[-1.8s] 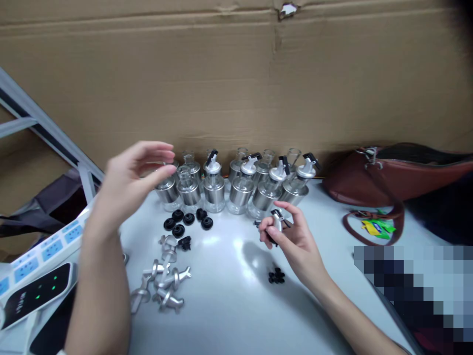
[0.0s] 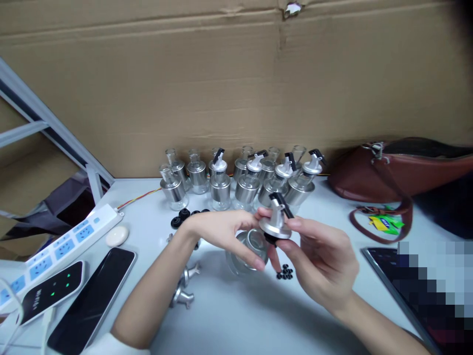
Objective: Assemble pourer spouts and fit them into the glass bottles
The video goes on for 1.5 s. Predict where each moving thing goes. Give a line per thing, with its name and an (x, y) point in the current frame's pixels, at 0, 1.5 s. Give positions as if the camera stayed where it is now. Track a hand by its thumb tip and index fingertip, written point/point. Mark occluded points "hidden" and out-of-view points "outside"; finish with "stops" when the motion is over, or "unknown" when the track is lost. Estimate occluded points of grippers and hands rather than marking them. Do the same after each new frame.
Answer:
assembled silver pourer with black lever: (276, 222) (276, 249)
left hand: (268, 275)/(271, 267) (282, 273)/(255, 268)
right hand: (278, 241)/(295, 226) (262, 262)/(258, 267)

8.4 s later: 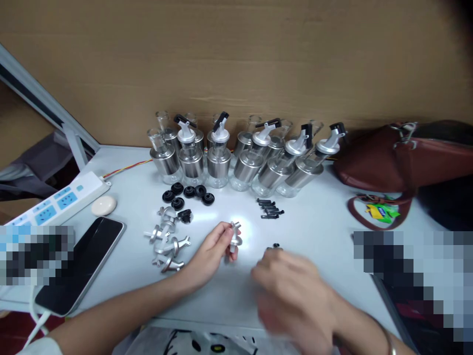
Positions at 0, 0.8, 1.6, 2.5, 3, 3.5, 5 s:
small black spout tip cap: hidden hidden (258, 225) (249, 240) (246, 233) (246, 234) (243, 227)
left hand: (236, 225)/(237, 239) (240, 229)/(235, 240) (237, 235)/(233, 244) (244, 243)/(239, 252) (241, 234)/(234, 245) (243, 235)/(233, 246) (241, 231)/(230, 240)
right hand: (256, 274)/(247, 271) (276, 252)/(266, 253) (257, 227)/(256, 226) (250, 238)/(230, 232) (262, 232)/(253, 234) (267, 250)/(268, 261) (270, 235)/(263, 246)

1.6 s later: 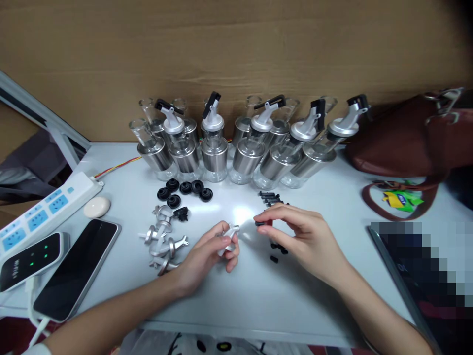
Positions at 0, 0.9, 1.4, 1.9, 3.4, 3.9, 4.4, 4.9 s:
small black spout tip cap: (259, 224) (248, 241) (245, 234) (246, 235) (242, 226) stops
left hand: (235, 236)/(232, 245) (242, 247)/(238, 254) (239, 237)/(232, 246) (241, 238)/(232, 247) (239, 233)/(229, 240) stops
right hand: (258, 226)/(257, 225) (249, 239)/(227, 232) (263, 230)/(254, 233) (270, 247)/(271, 259) (273, 231)/(266, 243) (264, 230)/(254, 233) (278, 233)/(269, 238) (290, 235)/(269, 245)

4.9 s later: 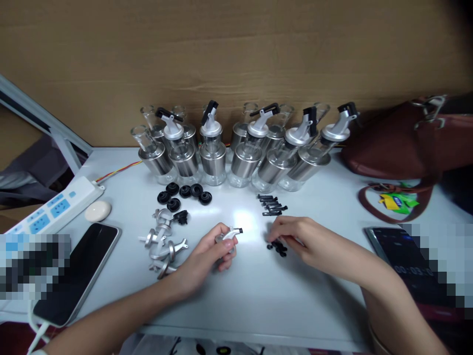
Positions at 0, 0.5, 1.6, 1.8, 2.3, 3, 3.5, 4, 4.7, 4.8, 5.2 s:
silver spout body: (228, 237) (228, 236) (235, 246) (236, 251) (262, 213) (271, 209) (252, 252) (254, 258) (253, 238) (257, 228) (248, 238)
small black spout tip cap: (241, 231) (241, 230) (249, 239) hidden hidden hidden hidden hidden hidden hidden hidden
black ribbed rubber stopper: (181, 218) (181, 218) (181, 218) (181, 218) (184, 219) (189, 211) (234, 248) (238, 245) (226, 225) (225, 222) (233, 237)
left hand: (239, 236)/(228, 243) (239, 236)/(229, 243) (250, 256)/(237, 254) (253, 266)/(238, 250) (188, 215)/(199, 207) (185, 214)/(201, 204) (227, 251)/(234, 232) (227, 253)/(236, 246) (224, 232)/(223, 224) (225, 232)/(219, 222) (232, 249)/(230, 234)
right hand: (288, 238)/(267, 248) (298, 244)/(274, 257) (249, 248)/(247, 241) (245, 247)/(248, 253) (271, 219)/(276, 218) (282, 215)/(280, 212) (252, 244)/(255, 249) (246, 244)/(244, 251) (256, 233)/(260, 238) (259, 227)/(263, 229) (251, 239)/(249, 238)

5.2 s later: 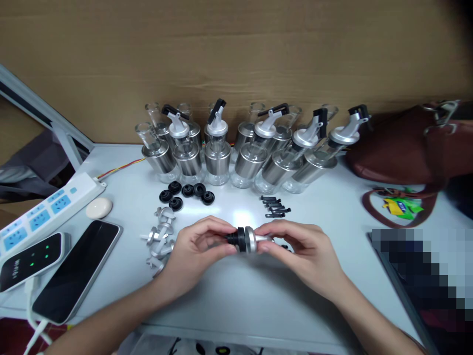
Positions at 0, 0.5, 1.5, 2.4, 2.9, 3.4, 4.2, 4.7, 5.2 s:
silver spout body: (252, 240) (248, 250) (238, 258) (245, 283) (241, 279) (241, 273) (248, 246) (238, 236) (236, 234)
small black spout tip cap: hidden hidden (234, 280) (246, 313) (244, 313) (244, 305) (246, 224) (233, 218) (231, 217)
black ribbed rubber stopper: (238, 239) (237, 250) (240, 243) (245, 267) (241, 262) (239, 258) (243, 261) (236, 252) (231, 251)
left hand: (236, 251)/(235, 235) (243, 259)/(240, 250) (244, 268)/(243, 233) (260, 303)/(239, 261) (249, 297)/(234, 265) (245, 279)/(231, 272) (247, 276)/(253, 242) (235, 255)/(249, 245) (227, 248)/(243, 244)
right hand: (255, 241)/(253, 240) (246, 252)/(249, 258) (251, 262)/(252, 250) (246, 299)/(250, 268) (246, 288)/(247, 268) (247, 278)/(249, 280) (260, 221)/(262, 240) (290, 212)/(285, 214) (280, 220)/(279, 223)

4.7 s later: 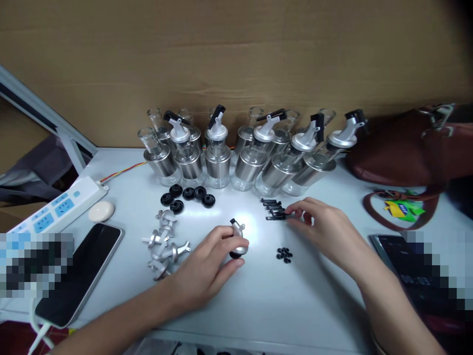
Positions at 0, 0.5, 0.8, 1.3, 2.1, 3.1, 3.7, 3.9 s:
silver spout body: (239, 239) (236, 237) (235, 241) (232, 260) (230, 259) (227, 255) stops
small black spout tip cap: (233, 221) (232, 220) (237, 228) (245, 253) (244, 250) (242, 248) hidden hidden
thin black plastic lever: (276, 218) (270, 220) (264, 239) (251, 266) (244, 257) (240, 257) stops
left hand: (236, 258)/(249, 248) (227, 251)/(243, 247) (222, 254)/(237, 256) (244, 273)/(231, 253) (246, 273)/(234, 253) (249, 274)/(226, 243) (248, 275)/(224, 241) (244, 272)/(225, 241)
right hand: (290, 215)/(285, 216) (280, 223)/(279, 225) (266, 234)/(268, 239) (255, 256)/(257, 255) (246, 256)/(242, 252) (243, 254)/(239, 249) (242, 255)/(235, 251) (240, 259)/(233, 253)

